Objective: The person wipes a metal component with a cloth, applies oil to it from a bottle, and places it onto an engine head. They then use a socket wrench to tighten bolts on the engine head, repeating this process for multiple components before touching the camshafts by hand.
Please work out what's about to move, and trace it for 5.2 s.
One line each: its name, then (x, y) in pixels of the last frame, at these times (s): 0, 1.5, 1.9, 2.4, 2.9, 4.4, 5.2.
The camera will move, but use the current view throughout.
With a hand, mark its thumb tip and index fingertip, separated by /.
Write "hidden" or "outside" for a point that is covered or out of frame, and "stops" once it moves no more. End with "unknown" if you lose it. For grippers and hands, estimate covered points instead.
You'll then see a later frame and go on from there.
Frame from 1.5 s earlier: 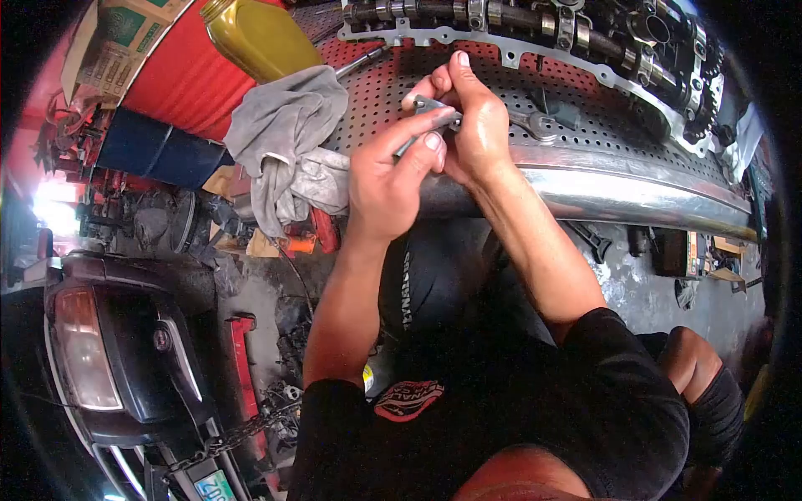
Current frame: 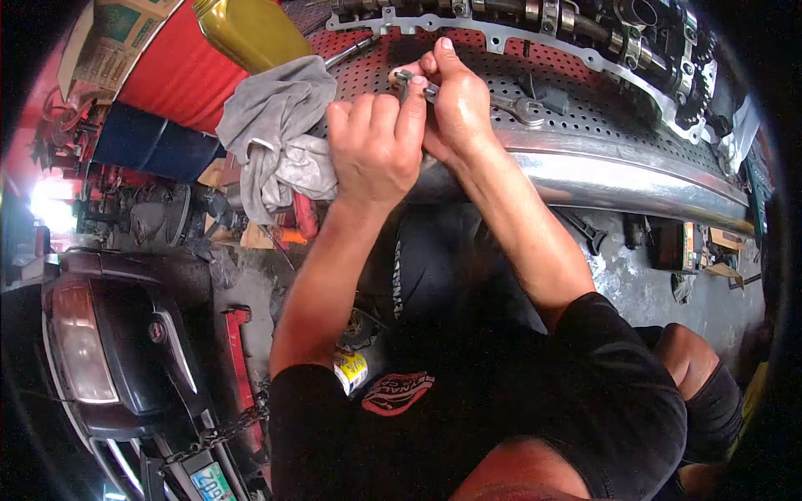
small metal camshaft bearing cap: (419, 84) (431, 83) (432, 88) (442, 87) (436, 91) (442, 112) (444, 139)
small gray piece of sandpaper: hidden (404, 109) (418, 115) (421, 110) (417, 113) (367, 222) (422, 170)
left hand: (413, 111)/(418, 83) (397, 119)/(399, 88) (434, 115)/(437, 93) (441, 120)/(448, 95) (431, 116)/(452, 98) (376, 220)/(366, 194) (447, 181)/(451, 153)
right hand: (447, 42)/(427, 64) (459, 43)/(438, 62) (459, 43)/(438, 66) (467, 45)/(448, 67) (461, 43)/(439, 68) (481, 51)/(445, 79) (476, 79)/(442, 105)

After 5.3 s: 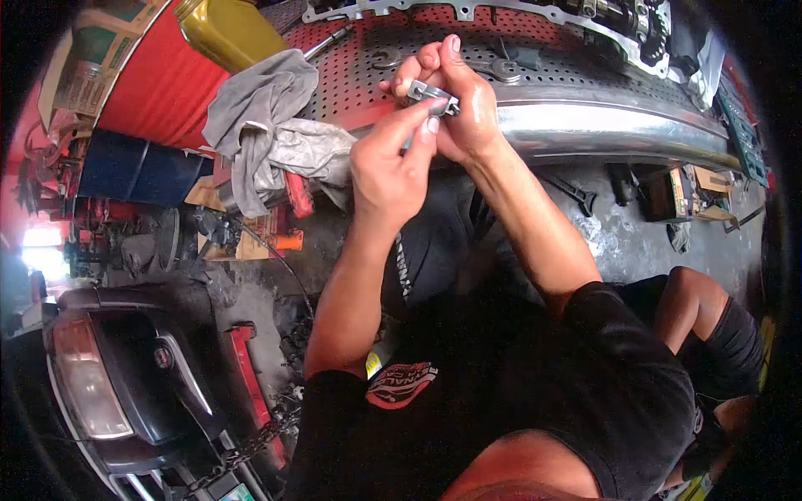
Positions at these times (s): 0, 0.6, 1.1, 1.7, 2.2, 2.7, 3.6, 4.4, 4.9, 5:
small metal camshaft bearing cap: (432, 96) (428, 89) (421, 81) (418, 84) (418, 74) (415, 68) (436, 85) (421, 80) (424, 75) (416, 70)
small gray piece of sandpaper: (419, 125) (418, 113) (398, 110) (419, 89) (417, 76) (342, 93) (417, 109) (420, 82) (416, 99) (418, 74)
left hand: (433, 126)/(434, 98) (437, 120)/(441, 96) (406, 111)/(418, 92) (409, 106)/(422, 84) (419, 100)/(432, 69) (359, 102)/(360, 73) (439, 110)/(447, 93) (427, 108)/(435, 84) (429, 105)/(432, 90) (415, 91)/(421, 68)
right hand: (456, 40)/(429, 65) (455, 37)/(427, 60) (455, 34)/(425, 56) (454, 34)/(422, 61) (455, 31)/(425, 51) (454, 29)/(426, 51) (472, 38)/(437, 59) (458, 33)/(425, 58) (459, 32)/(433, 54) (453, 30)/(426, 50)

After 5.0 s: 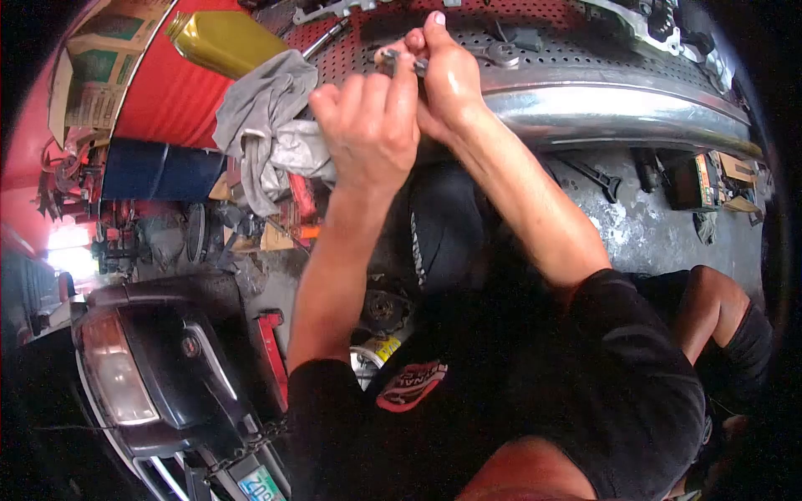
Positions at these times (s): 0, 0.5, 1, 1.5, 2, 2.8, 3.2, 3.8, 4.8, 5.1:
small metal camshaft bearing cap: (405, 63) (416, 69) (410, 71) (417, 78) (398, 190) (427, 194) (440, 193) (403, 87) (402, 69) (402, 62)
small gray piece of sandpaper: (401, 69) (410, 89) (397, 94) (351, 128) (361, 160) (376, 195) (385, 180) (396, 101) (400, 69) (396, 63)
left hand: (401, 87)/(403, 62) (413, 100)/(424, 58) (414, 114)/(414, 66) (366, 134)/(352, 110) (344, 158)/(351, 165) (402, 219)/(367, 183) (393, 200)/(370, 196) (404, 119)/(389, 92) (394, 92)/(401, 57) (386, 90)/(401, 58)
right hand: (439, 17)/(411, 41) (441, 16)/(417, 43) (433, 19)/(406, 51) (433, 24)/(408, 57) (362, 168)/(367, 162) (387, 164)/(400, 184) (396, 163)/(408, 187) (404, 33)/(373, 55) (416, 21)/(399, 43) (416, 20)/(399, 42)

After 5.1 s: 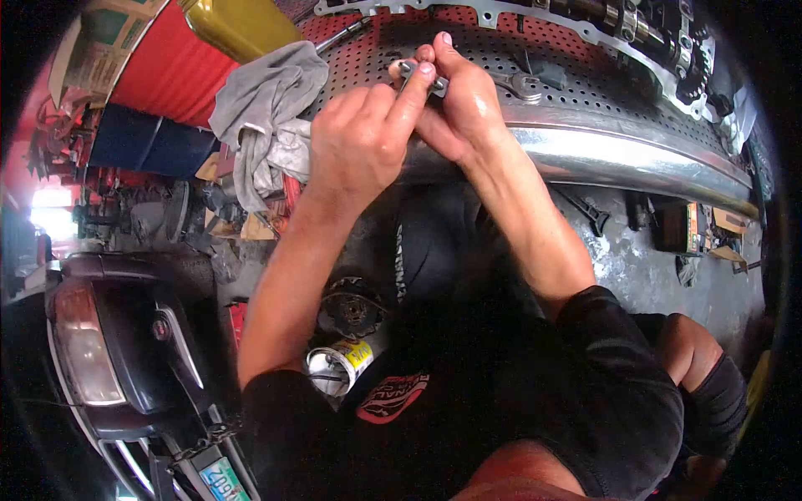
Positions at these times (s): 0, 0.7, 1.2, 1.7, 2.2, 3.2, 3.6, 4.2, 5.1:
small metal camshaft bearing cap: (424, 78) (447, 82) (442, 82) (431, 80) (431, 82) (434, 87) (412, 91) (423, 85) (413, 79)
small gray piece of sandpaper: (420, 80) (440, 95) (439, 99) (426, 94) (427, 97) (432, 99) (415, 103) (420, 98) (416, 84)
left hand: (403, 106)/(426, 76) (432, 112)/(457, 96) (433, 120)/(448, 93) (419, 120)/(430, 75) (421, 120)/(437, 82) (424, 131)/(430, 89) (410, 115)/(411, 93) (421, 118)/(427, 90) (399, 106)/(409, 78)
right hand: (447, 36)/(426, 57) (458, 32)/(439, 58) (455, 33)/(434, 63) (459, 33)/(427, 59) (460, 33)/(428, 59) (465, 36)/(430, 63) (451, 36)/(413, 64) stops

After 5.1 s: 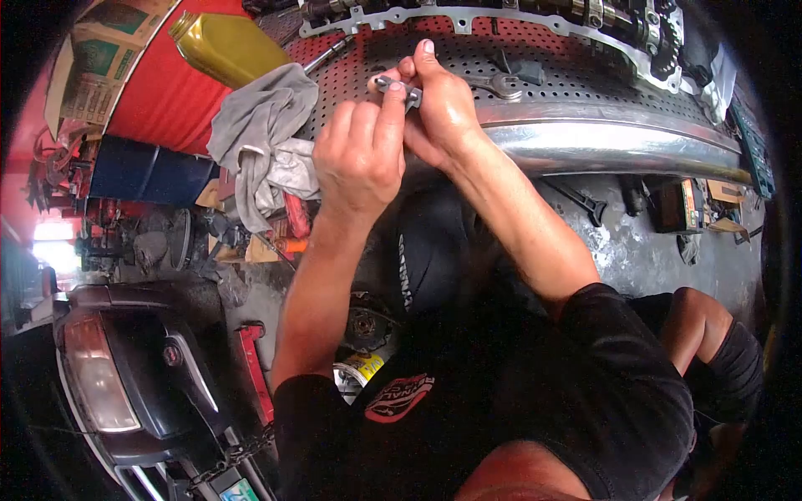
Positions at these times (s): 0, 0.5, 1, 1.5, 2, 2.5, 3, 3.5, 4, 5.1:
small metal camshaft bearing cap: (399, 90) (402, 92) (409, 97) (407, 97) (399, 91) (408, 92) (401, 92) (411, 95) hidden (533, 383)
small gray piece of sandpaper: (401, 95) (386, 105) (399, 111) (399, 110) (394, 96) (405, 100) (399, 94) (347, 132) hidden (294, 80)
left hand: (387, 117)/(394, 90) (375, 113)/(375, 83) (400, 117)/(411, 107) (398, 121)/(407, 108) (392, 114)/(391, 87) (405, 115)/(416, 106) (390, 120)/(398, 89) (363, 136)/(371, 116) (395, 129)/(392, 105) (319, 81)/(286, 50)
right hand: (432, 42)/(402, 67) (432, 42)/(402, 67) (433, 47)/(405, 76) (430, 45)/(407, 75) (425, 42)/(398, 69) (432, 43)/(406, 69) (430, 42)/(404, 70) (435, 44)/(414, 74) (418, 53)/(393, 73) (528, 381)/(525, 384)

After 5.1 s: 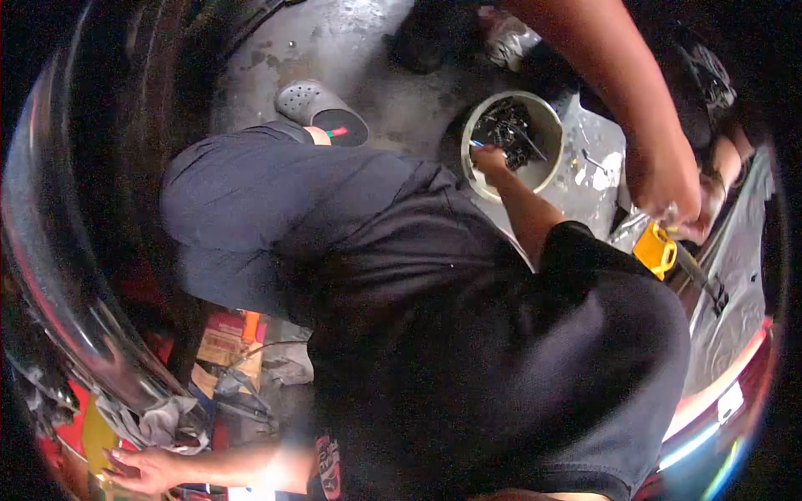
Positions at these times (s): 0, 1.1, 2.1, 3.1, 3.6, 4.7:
small gray piece of sandpaper: (115, 461) (152, 469) hidden hidden hidden hidden
left hand: (110, 450)/(103, 466) (148, 462)/(137, 464) (141, 429)/(136, 440) (271, 370)/(263, 366) (200, 464)/(203, 474) (148, 438)/(156, 434)
right hand: (471, 151)/(473, 155) (660, 153)/(647, 152) (692, 180)/(676, 183) (707, 161)/(690, 179) (698, 158)/(681, 174) (697, 176)/(681, 172)

